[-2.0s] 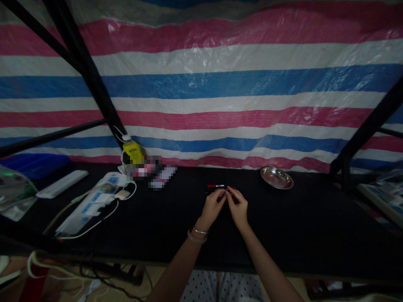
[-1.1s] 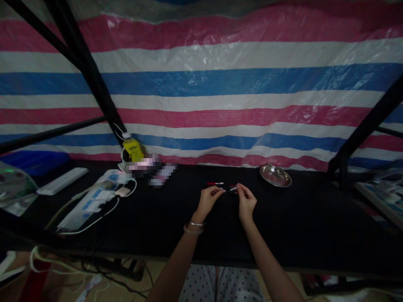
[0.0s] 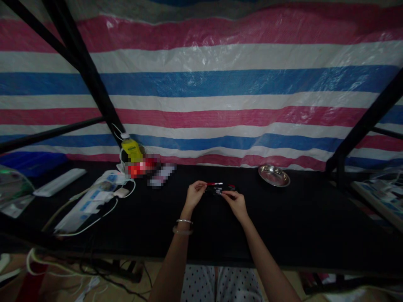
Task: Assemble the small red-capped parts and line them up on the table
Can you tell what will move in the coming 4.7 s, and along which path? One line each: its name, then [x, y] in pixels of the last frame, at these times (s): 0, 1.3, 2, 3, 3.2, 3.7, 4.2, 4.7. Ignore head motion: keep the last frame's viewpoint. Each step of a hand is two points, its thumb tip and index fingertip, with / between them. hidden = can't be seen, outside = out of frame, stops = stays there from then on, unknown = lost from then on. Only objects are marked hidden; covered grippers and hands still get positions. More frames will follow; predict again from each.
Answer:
dark pen with silver tip: [213, 190] [208, 197] stops
left hand: [207, 186]/[208, 185] [212, 189]/[212, 187] [225, 197]/[227, 192] [230, 200]/[234, 200] [230, 200]/[233, 202] [231, 201]/[233, 202] [228, 198]/[232, 199] [231, 198]/[234, 199]
right hand: [222, 194]/[222, 192] [238, 190]/[237, 187] [236, 194]/[236, 192] [235, 198]/[233, 196] [235, 199]/[233, 198] [236, 200]/[234, 199] [238, 198]/[235, 197] [234, 195]/[233, 193]

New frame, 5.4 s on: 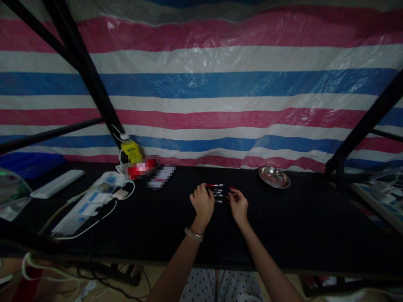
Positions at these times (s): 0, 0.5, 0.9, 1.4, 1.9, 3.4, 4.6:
left hand: [208, 190]/[207, 186] [208, 192]/[208, 188] [212, 192]/[216, 187] [218, 192]/[220, 187] [223, 191]/[224, 190] [202, 189]/[201, 192] [203, 187]/[201, 190]
right hand: [229, 193]/[230, 190] [225, 190]/[226, 187] [232, 187]/[234, 183] [229, 189]/[228, 183] [231, 190]/[232, 185] [220, 197]/[219, 195] [240, 191]/[241, 187]

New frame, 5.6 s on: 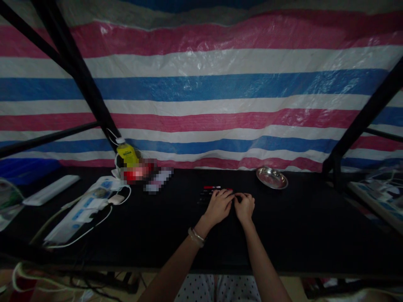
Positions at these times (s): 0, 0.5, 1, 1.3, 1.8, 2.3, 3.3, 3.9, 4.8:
left hand: [231, 202]/[237, 195] [232, 200]/[239, 196] [230, 200]/[236, 202] [232, 204]/[238, 201] [230, 201]/[238, 199] [227, 195]/[232, 194] [227, 196]/[232, 194] [216, 191]/[209, 182] [213, 193]/[219, 188]
right hand: [237, 197]/[236, 195] [243, 193]/[241, 192] [240, 192]/[237, 191] [239, 192]/[236, 192] [237, 192]/[235, 191] [233, 192]/[231, 192] [230, 192]/[230, 189] [230, 192]/[231, 190] [231, 189]/[232, 185]

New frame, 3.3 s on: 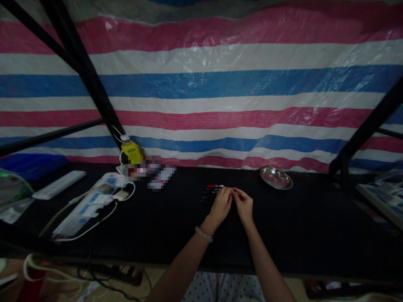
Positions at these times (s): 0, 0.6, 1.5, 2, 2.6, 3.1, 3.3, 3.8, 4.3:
dark pen with silver tip: [212, 191] [215, 190] [220, 189] [220, 189] [216, 189] [214, 190] [214, 193] [213, 195] hidden
left hand: [230, 195]/[235, 193] [219, 190]/[212, 181] [215, 192]/[221, 187] [222, 191]/[226, 186] [222, 185]/[223, 191] [205, 182]/[205, 185] [202, 187]/[202, 186] [201, 190]/[199, 187] [222, 191]/[223, 184]
right hand: [233, 192]/[233, 189] [233, 192]/[233, 189] [234, 189]/[235, 185] [232, 191]/[231, 183] [236, 188]/[235, 185] [223, 192]/[223, 192] [221, 194]/[222, 194] [221, 194]/[222, 194] [239, 194]/[242, 187]

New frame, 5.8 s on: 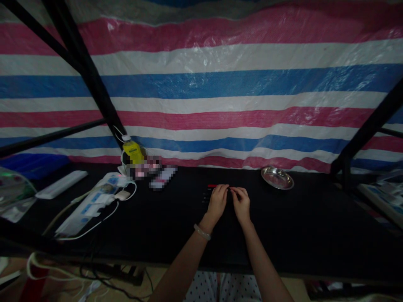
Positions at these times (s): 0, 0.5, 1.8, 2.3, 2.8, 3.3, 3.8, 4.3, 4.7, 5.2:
left hand: [225, 191]/[230, 186] [226, 191]/[231, 188] [229, 193]/[230, 186] [216, 188]/[210, 183] [216, 190]/[212, 185] [212, 191]/[215, 184] [220, 188]/[222, 184] [220, 185]/[221, 190] [212, 182]/[214, 190] [206, 183]/[208, 190]
right hand: [233, 191]/[230, 189] [233, 190]/[230, 188] [230, 191]/[232, 189] [235, 189]/[237, 188] [232, 189]/[230, 187] [229, 186]/[228, 183] [224, 188]/[224, 181] [234, 184]/[235, 182] [230, 184]/[231, 184] [225, 189]/[225, 187]

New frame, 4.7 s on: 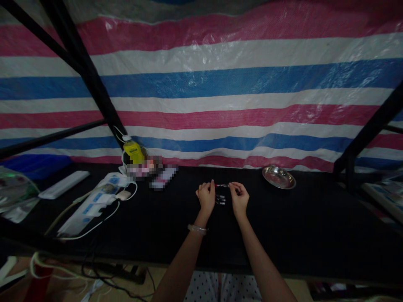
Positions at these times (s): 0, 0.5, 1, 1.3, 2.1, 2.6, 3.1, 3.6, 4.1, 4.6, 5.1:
left hand: [212, 181]/[215, 189] [207, 183]/[208, 190] [207, 185]/[206, 190] [206, 185]/[206, 190] [207, 186]/[206, 190] [212, 185]/[211, 186] [220, 189]/[223, 186] [223, 192]/[227, 188] [226, 191]/[228, 187] [222, 188]/[225, 187] [221, 189]/[226, 186]
right hand: [231, 184]/[232, 184] [226, 189]/[226, 187] [224, 192]/[223, 191] [224, 193]/[223, 191] [225, 193]/[222, 191] [236, 191]/[236, 182] [235, 192]/[231, 187] [232, 191]/[230, 192] [228, 187]/[226, 188] stops

